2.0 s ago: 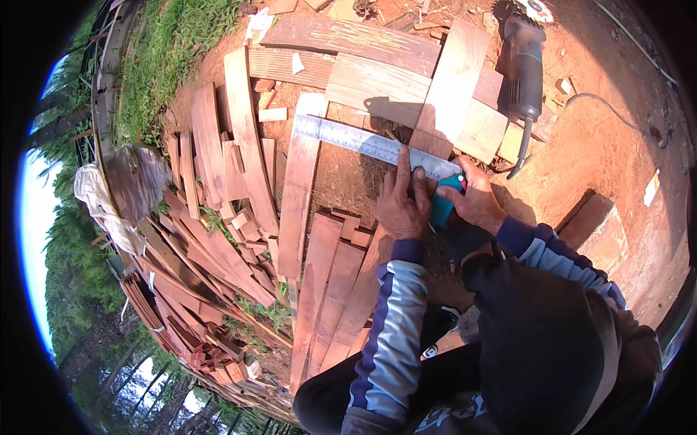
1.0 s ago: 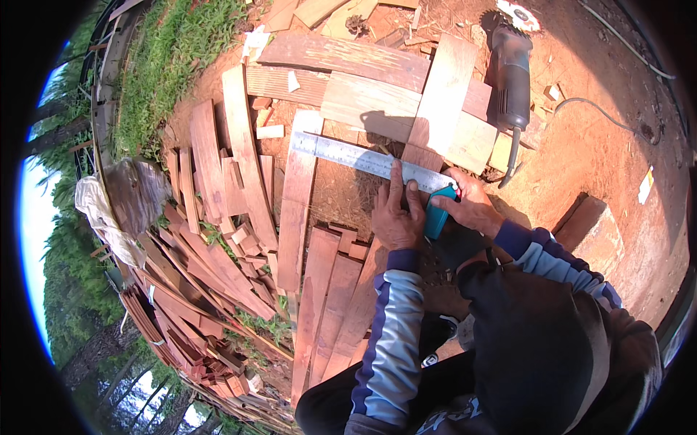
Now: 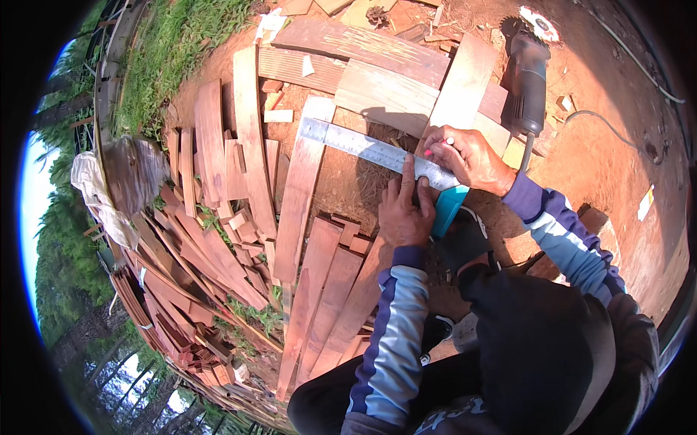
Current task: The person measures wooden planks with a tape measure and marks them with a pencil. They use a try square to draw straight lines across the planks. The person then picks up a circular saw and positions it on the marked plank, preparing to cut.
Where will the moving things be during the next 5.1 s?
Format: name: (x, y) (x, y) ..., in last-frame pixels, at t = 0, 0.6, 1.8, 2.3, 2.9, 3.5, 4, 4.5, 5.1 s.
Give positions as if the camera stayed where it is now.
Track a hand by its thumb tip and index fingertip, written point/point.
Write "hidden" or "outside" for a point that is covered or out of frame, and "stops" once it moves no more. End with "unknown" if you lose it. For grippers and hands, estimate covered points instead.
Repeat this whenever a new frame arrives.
red pencil with white end: (439, 147) (432, 151) (454, 158) (464, 158) (426, 146) (442, 150) (426, 143) (427, 145) (460, 158)
right hand: (438, 146)/(432, 147) (431, 155)/(424, 149) (453, 160)/(455, 162) (460, 163)/(462, 163) (423, 149)/(420, 146) (437, 155)/(436, 154) (425, 144)/(424, 143) (427, 150)/(428, 147) (457, 158)/(458, 160)

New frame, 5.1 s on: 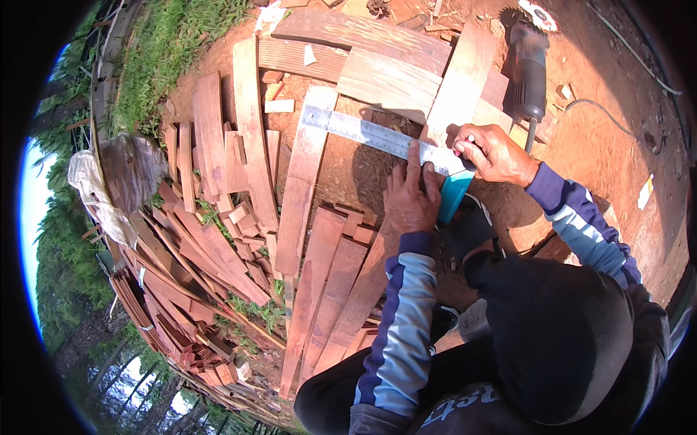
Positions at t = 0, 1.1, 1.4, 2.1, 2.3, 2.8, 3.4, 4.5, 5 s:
try square with teal handle: (394, 142) (445, 93) (420, 76) (308, 180) (294, 199) (279, 234) (252, 392) (455, 342) (417, 410)
red pencil with white end: (464, 145) (538, 127) (520, 129) (473, 155) (473, 158) (470, 159) hidden hidden outside
left hand: (429, 168)/(413, 142) (419, 202)/(376, 185) (398, 197)/(374, 178) (395, 215)/(371, 206) (369, 220)/(348, 214) (337, 239)/(317, 231) (299, 385)/(276, 383) (490, 346)/(475, 350) outside
right hand: (461, 145)/(462, 148) (518, 138)/(520, 140) (497, 147)/(500, 151) (449, 171)/(439, 172) (448, 171)/(441, 175) (448, 175)/(442, 178) (483, 120)/(468, 112) outside outside

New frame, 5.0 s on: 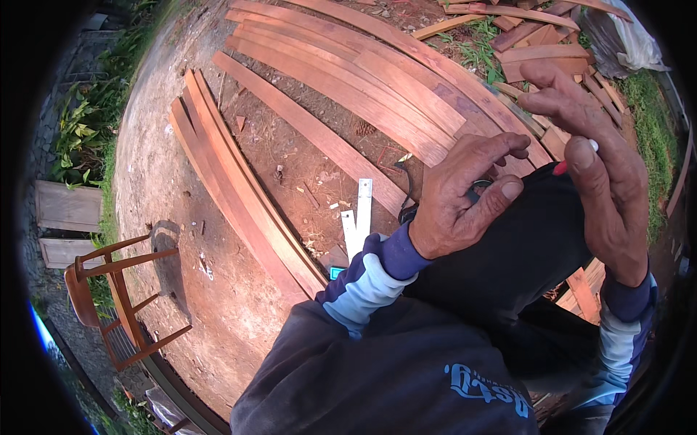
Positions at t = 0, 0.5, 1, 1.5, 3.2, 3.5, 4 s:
red pencil with white end: (575, 158) (366, 228) hidden hidden (424, 244) stops
marked reddish wooden plank: (531, 256) (531, 256) (531, 256) (521, 239) (522, 258) (524, 255) (519, 232)
left hand: (498, 178)/(497, 151) (372, 228)/(367, 226) (371, 210)/(360, 202) (491, 191)/(514, 169) (486, 196)/(513, 180) (491, 194)/(511, 178) (513, 240)/(515, 232)
right hand: (580, 143)/(541, 106) (619, 141)/(603, 113) (669, 295)/(663, 282) (563, 283)/(578, 265) (551, 275)/(544, 273) (552, 264)/(545, 261) (556, 257)/(576, 244)

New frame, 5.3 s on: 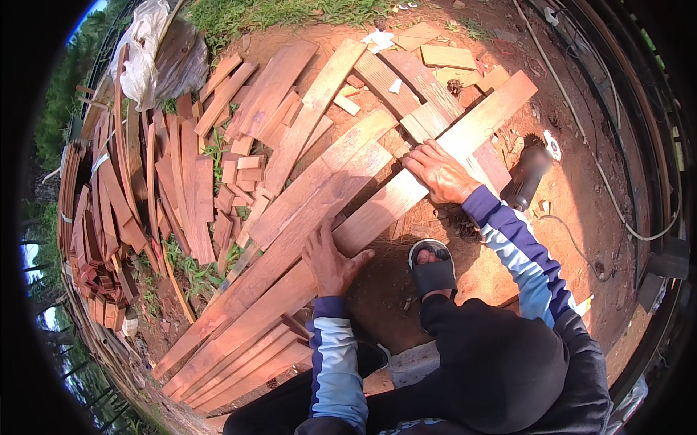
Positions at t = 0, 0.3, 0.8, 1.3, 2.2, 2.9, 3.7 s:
marked reddish wooden plank: (436, 161) (438, 170) (469, 135) (479, 137) (486, 130) stops
left hand: (364, 248)/(334, 220) (340, 264)/(316, 244) (391, 213)/(368, 197) (413, 198)/(397, 178) (425, 188)/(414, 163) (422, 189)/(415, 168) (426, 188)/(416, 158)
right hand: (428, 181)/(409, 163) (447, 171)/(431, 154) (525, 182)/(529, 193) (523, 169)/(518, 180) stops

